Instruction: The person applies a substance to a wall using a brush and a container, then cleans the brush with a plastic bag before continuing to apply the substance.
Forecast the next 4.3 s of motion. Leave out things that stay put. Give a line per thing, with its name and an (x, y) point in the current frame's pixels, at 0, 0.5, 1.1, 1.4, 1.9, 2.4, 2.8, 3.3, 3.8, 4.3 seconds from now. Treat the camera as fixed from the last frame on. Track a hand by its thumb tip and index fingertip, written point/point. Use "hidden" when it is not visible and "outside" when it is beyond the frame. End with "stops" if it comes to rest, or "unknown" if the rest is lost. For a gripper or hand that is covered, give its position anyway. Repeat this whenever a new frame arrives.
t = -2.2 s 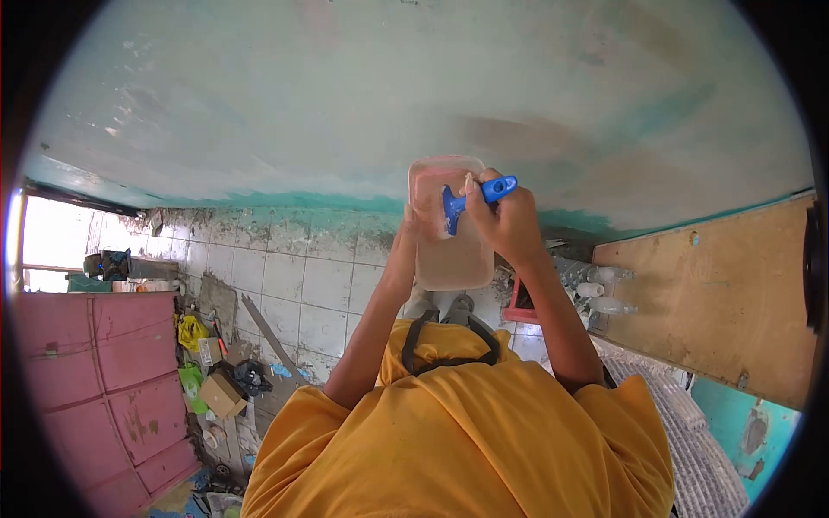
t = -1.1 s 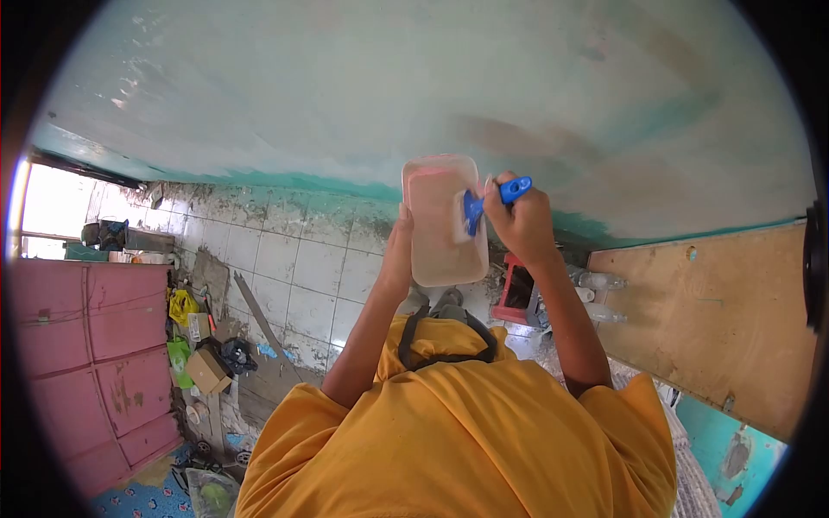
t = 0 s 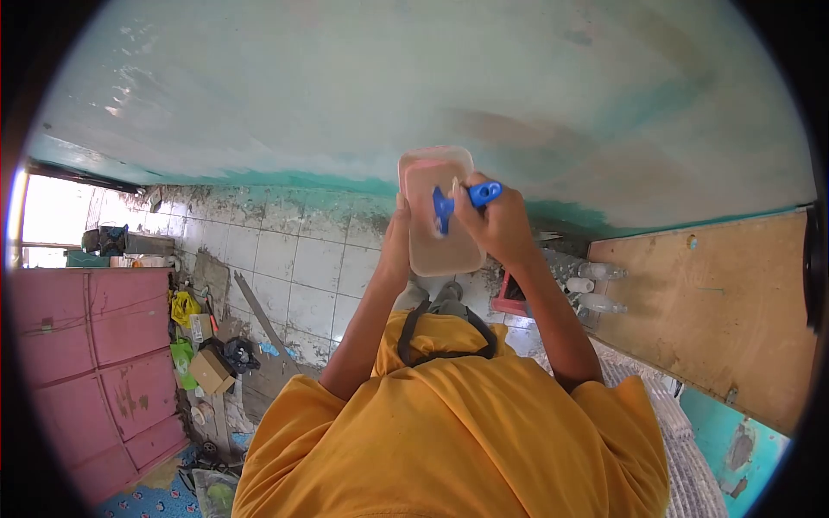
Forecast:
translucent plastic container: (440, 211) (431, 210) (429, 213) (421, 211) (427, 214) (434, 214) (432, 215) (424, 214) (405, 196) (395, 187)
blue-handled paintbrush: (455, 203) (459, 210) (441, 199) (467, 185) (494, 173) (519, 175) (520, 191) (507, 211) (483, 201) (544, 134)
left hand: (396, 199)/(424, 196) (383, 200)/(416, 194) (382, 203)/(411, 198) (378, 204)/(401, 210) (388, 205)/(407, 217) (393, 204)/(410, 216) (393, 205)/(410, 216) (388, 202)/(399, 206) (370, 181)/(391, 194) (358, 172)/(380, 178)
right hand: (461, 192)/(468, 195) (459, 192)/(467, 199) (446, 185)/(458, 193) (470, 172)/(480, 177) (501, 157)/(508, 169) (532, 154)/(529, 166) (541, 176)/(531, 185) (536, 204)/(521, 210) (510, 199)/(501, 205) (555, 153)/(551, 139)

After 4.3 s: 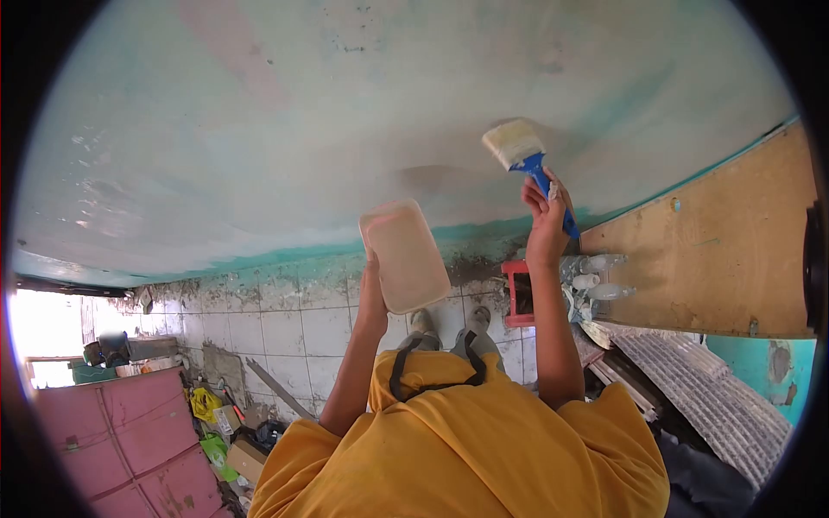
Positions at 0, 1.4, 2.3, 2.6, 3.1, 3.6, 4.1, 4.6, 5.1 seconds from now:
translucent plastic container: (405, 255) (473, 292) (485, 302) (484, 307) (479, 308) (500, 306) (493, 318) (492, 317) (502, 312)
blue-handled paintbrush: (536, 171) (561, 140) (553, 148) (522, 181) (550, 148) (525, 160) (495, 205) (596, 113) (558, 150)
left hand: (367, 252)/(386, 249) (446, 311)/(451, 291) (457, 320)/(468, 299) (456, 325)/(467, 306) (451, 324)/(462, 307) (475, 323)/(479, 304) (469, 336)/(472, 319) (469, 335)/(468, 315) (478, 330)/(482, 309)
right hand: (552, 187)/(542, 173) (565, 152)/(558, 132) (554, 160)/(543, 147) (536, 188)/(519, 180) (555, 160)/(543, 147) (537, 167)/(522, 156) (499, 213)/(490, 207) (599, 126)/(586, 112) (572, 156)/(555, 147)

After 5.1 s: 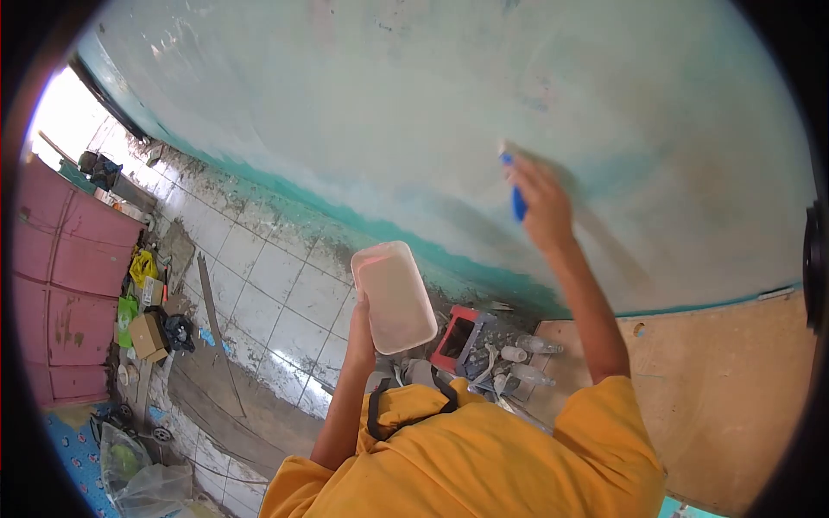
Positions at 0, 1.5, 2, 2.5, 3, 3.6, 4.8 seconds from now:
translucent plastic container: (394, 297) (396, 299) (380, 300) (384, 297) (406, 287) (426, 287) (389, 305)
blue-handled paintbrush: (512, 176) (483, 215) (489, 204) (520, 179) (501, 220) (552, 196) (485, 213)
left hand: (359, 292)/(382, 288) (363, 291)/(385, 287) (348, 291)/(368, 290) (353, 283)/(371, 282) (376, 275)/(393, 277) (398, 277)/(407, 271) (359, 293)/(376, 298)
right hand: (524, 188)/(509, 171) (488, 225)/(481, 209) (486, 210)/(486, 194) (527, 184)/(521, 163) (502, 222)/(503, 201) (551, 195)/(557, 173) (490, 215)/(489, 195)

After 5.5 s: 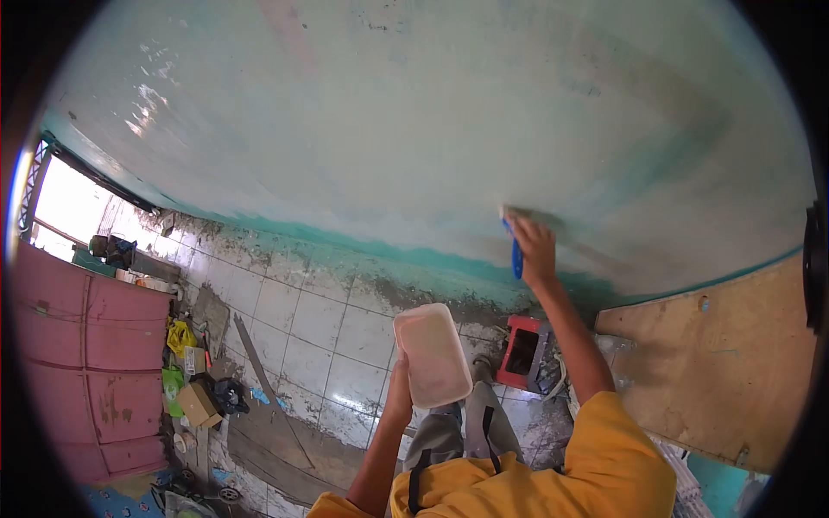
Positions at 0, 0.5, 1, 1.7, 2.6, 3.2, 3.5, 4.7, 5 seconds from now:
translucent plastic container: (433, 355) (432, 348) (432, 349) (418, 352) (416, 353) (412, 352) (417, 349) (430, 357) (412, 363)
blue-handled paintbrush: (513, 237) (494, 245) (515, 202) (516, 196) (476, 224) (489, 214) (467, 248) (495, 212) (465, 250)
left hand: (400, 353)/(420, 347) (397, 348)/(417, 343) (397, 350)/(419, 343) (382, 353)/(403, 343) (381, 352)/(400, 343) (377, 352)/(397, 343) (384, 349)/(400, 341) (397, 359)/(415, 349) (381, 362)/(394, 352)
right hand: (519, 237)/(510, 217) (496, 247)/(490, 229) (520, 201)/(519, 176) (511, 191)/(513, 168) (475, 223)/(472, 204) (483, 212)/(482, 193) (468, 245)/(463, 230) (484, 211)/(484, 190) (466, 249)/(463, 234)

